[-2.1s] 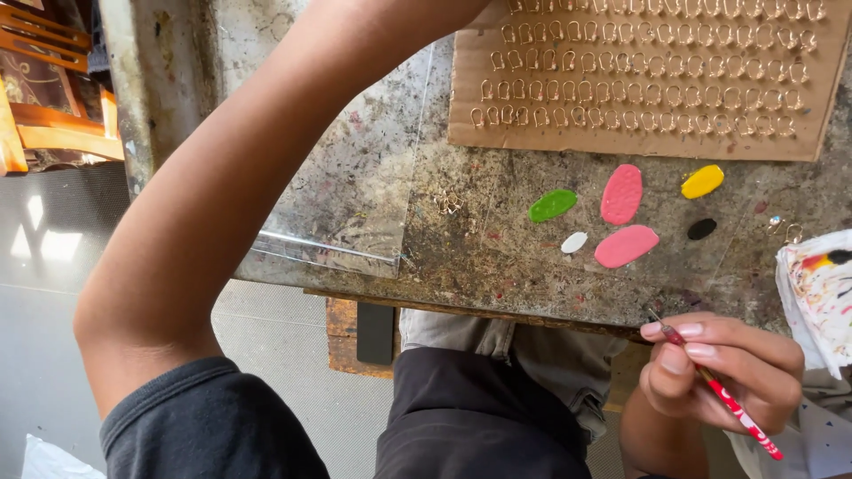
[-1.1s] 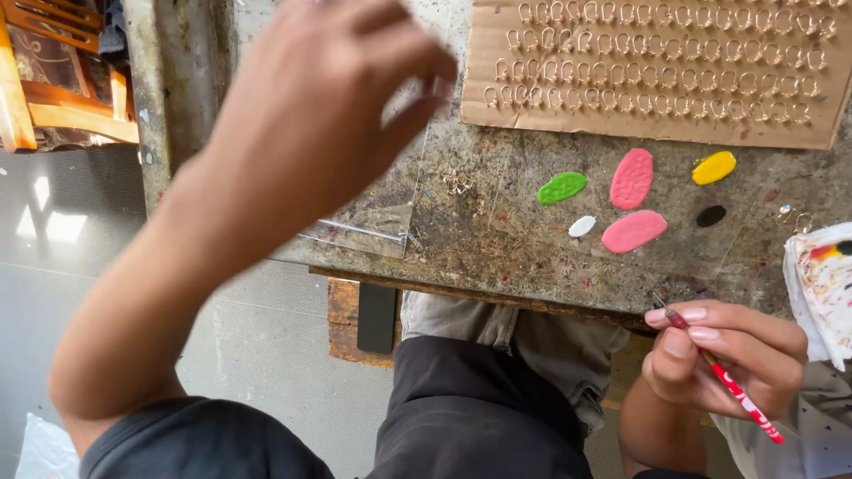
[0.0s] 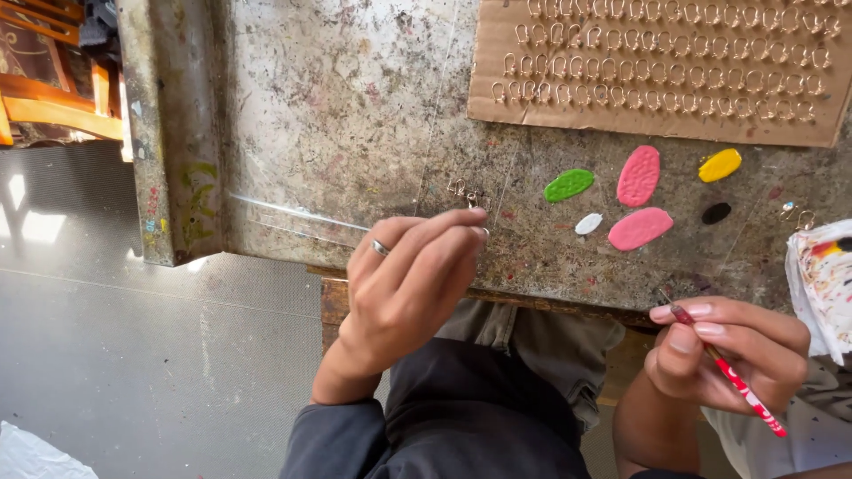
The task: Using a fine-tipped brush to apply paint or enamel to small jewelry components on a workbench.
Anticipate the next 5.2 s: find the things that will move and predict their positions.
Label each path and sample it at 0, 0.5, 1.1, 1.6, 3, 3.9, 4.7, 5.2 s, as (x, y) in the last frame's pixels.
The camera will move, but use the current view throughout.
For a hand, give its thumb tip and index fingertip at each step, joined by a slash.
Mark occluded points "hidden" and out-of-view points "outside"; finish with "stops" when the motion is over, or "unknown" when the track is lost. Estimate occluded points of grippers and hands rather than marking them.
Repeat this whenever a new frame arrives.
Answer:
red fine-tipped brush: (726, 367) (726, 355) (756, 388) (802, 335) (715, 344) (716, 352) (759, 285) (716, 260)
small gold earring: (483, 232) (512, 269) (516, 297) (509, 290) (507, 285) (507, 291) (501, 287) (510, 292)
left hand: (477, 237)/(477, 235) (500, 277)/(502, 279) (507, 302)/(505, 302) (502, 290)/(495, 293) (494, 283)/(491, 284) (493, 287)/(488, 286) (495, 286)/(489, 287) (502, 285)/(499, 287)
right hand: (692, 328)/(716, 333) (694, 320)/(743, 338) (716, 339)/(724, 310) (800, 284)/(799, 319) (705, 313)/(731, 332) (695, 325)/(706, 317) (729, 245)/(749, 261) (682, 229)/(698, 237)

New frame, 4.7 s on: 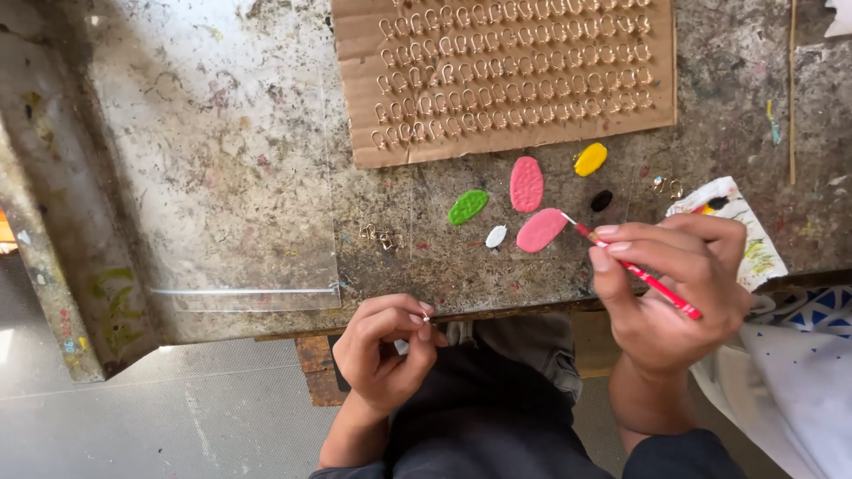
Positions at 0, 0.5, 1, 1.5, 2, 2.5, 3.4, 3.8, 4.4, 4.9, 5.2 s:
red fine-tipped brush: (632, 267) (592, 254) (588, 251) (587, 251) (565, 316) (498, 342) stops
right hand: (601, 237)/(620, 248) (559, 233)/(574, 237) (556, 230)/(571, 231) (555, 232)/(569, 233) (523, 304)/(529, 297) (448, 328)/(459, 330) stops

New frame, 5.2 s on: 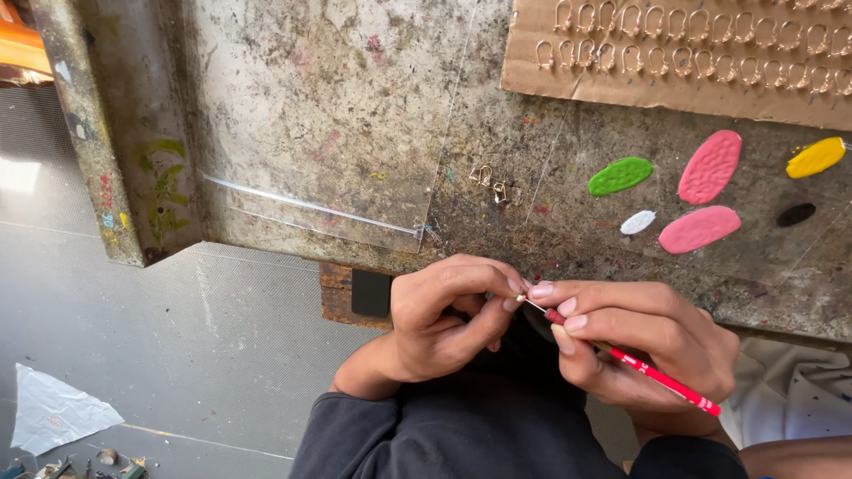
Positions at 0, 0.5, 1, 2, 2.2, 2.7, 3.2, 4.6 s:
red fine-tipped brush: (623, 357) (625, 359) (624, 360) (634, 352) (608, 341) (593, 349) (635, 387) (833, 384)
small gold earring: (520, 298) (523, 298) (522, 300) (526, 306) (525, 310) (534, 335) (534, 341) (528, 310)
left hand: (511, 293)/(510, 291) (510, 294)/(512, 292) (510, 295)/(509, 293) (514, 305)/(511, 296) (515, 307)/(511, 302) (521, 324)/(517, 314) (530, 327)/(522, 331) (516, 295)/(518, 299)
right hand: (556, 325)/(571, 325) (560, 323)/(574, 328) (559, 324)/(572, 329) (587, 317)/(576, 309) (555, 317)/(555, 305) (569, 306)/(545, 319) (660, 388)/(619, 347) (772, 309)/(785, 309)

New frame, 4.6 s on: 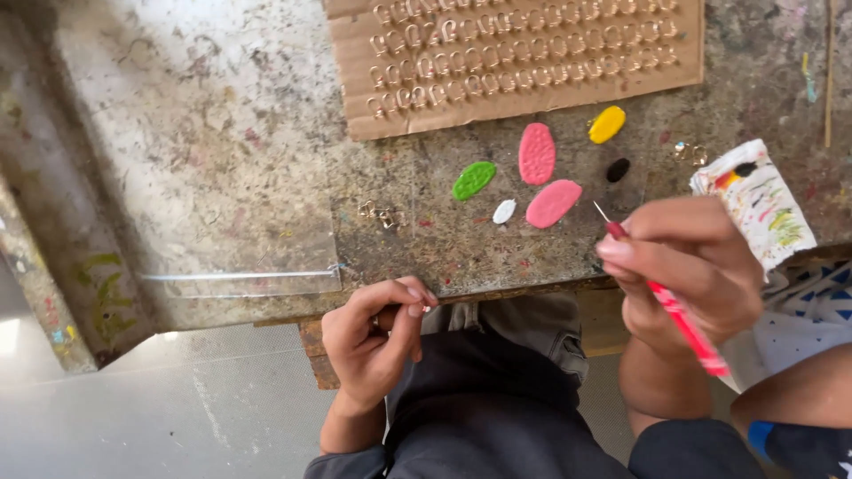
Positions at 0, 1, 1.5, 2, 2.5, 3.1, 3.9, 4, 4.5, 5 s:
red fine-tipped brush: (662, 293) (706, 201) (605, 304) (505, 329) (500, 329) (500, 331) (496, 331) (497, 333) (699, 210) (701, 204)
right hand: (603, 248)/(612, 245) (653, 173)/(670, 178) (555, 304)/(561, 287) (446, 316)/(456, 316) (446, 313)/(454, 313) (447, 316)/(455, 313) (445, 318)/(451, 317) (448, 322)/(455, 318) (652, 189)/(670, 191) (640, 172)/(661, 176)

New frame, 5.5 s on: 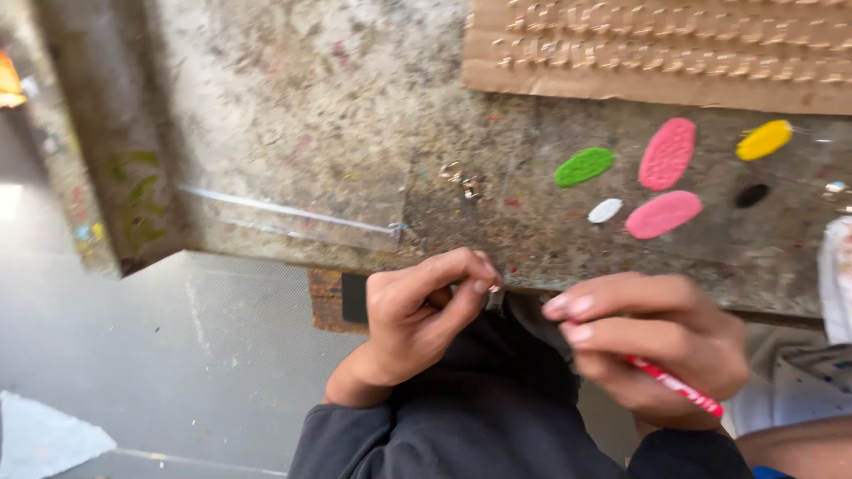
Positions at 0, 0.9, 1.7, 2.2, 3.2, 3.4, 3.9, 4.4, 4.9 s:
red fine-tipped brush: (632, 359) (574, 350) stops
right hand: (575, 338)/(586, 333) (516, 320)/(525, 318) (518, 321)/(526, 316) (518, 319)/(530, 317) (520, 322)/(530, 315) (519, 321)/(530, 316) (518, 323)/(529, 316) (517, 330)/(526, 320) (514, 330)/(525, 319)

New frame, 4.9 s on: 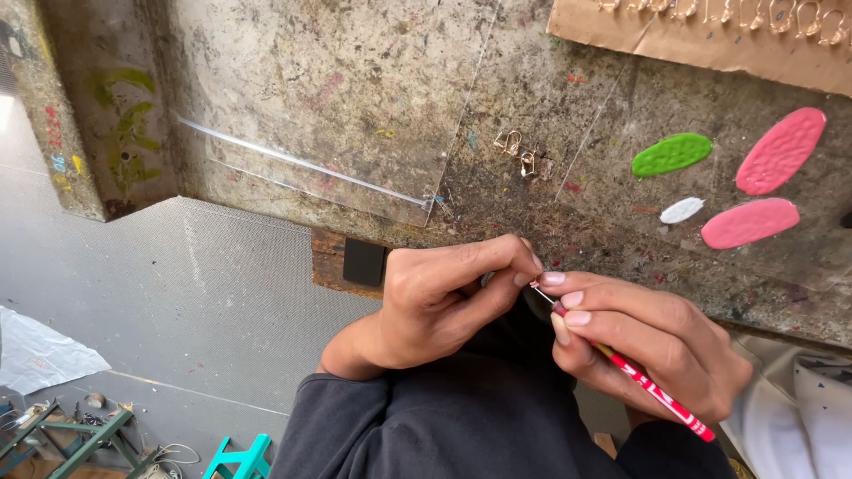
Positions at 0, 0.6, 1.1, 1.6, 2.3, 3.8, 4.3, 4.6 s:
red fine-tipped brush: (624, 365) (629, 366) (629, 365) (630, 370) outside outside outside outside
small gold earring: (534, 283) (535, 285) (535, 284) (534, 285) (538, 282) (546, 279) stops
left hand: (520, 274)/(529, 267) (520, 274)/(528, 270) (519, 275)/(529, 270) (520, 275)/(530, 270) (523, 265)/(528, 265) (530, 265)/(524, 281) stops
right hand: (556, 326)/(574, 317) (561, 325)/(581, 319) (562, 328)/(580, 319) (564, 331)/(586, 326) (845, 343)/outside outside outside outside

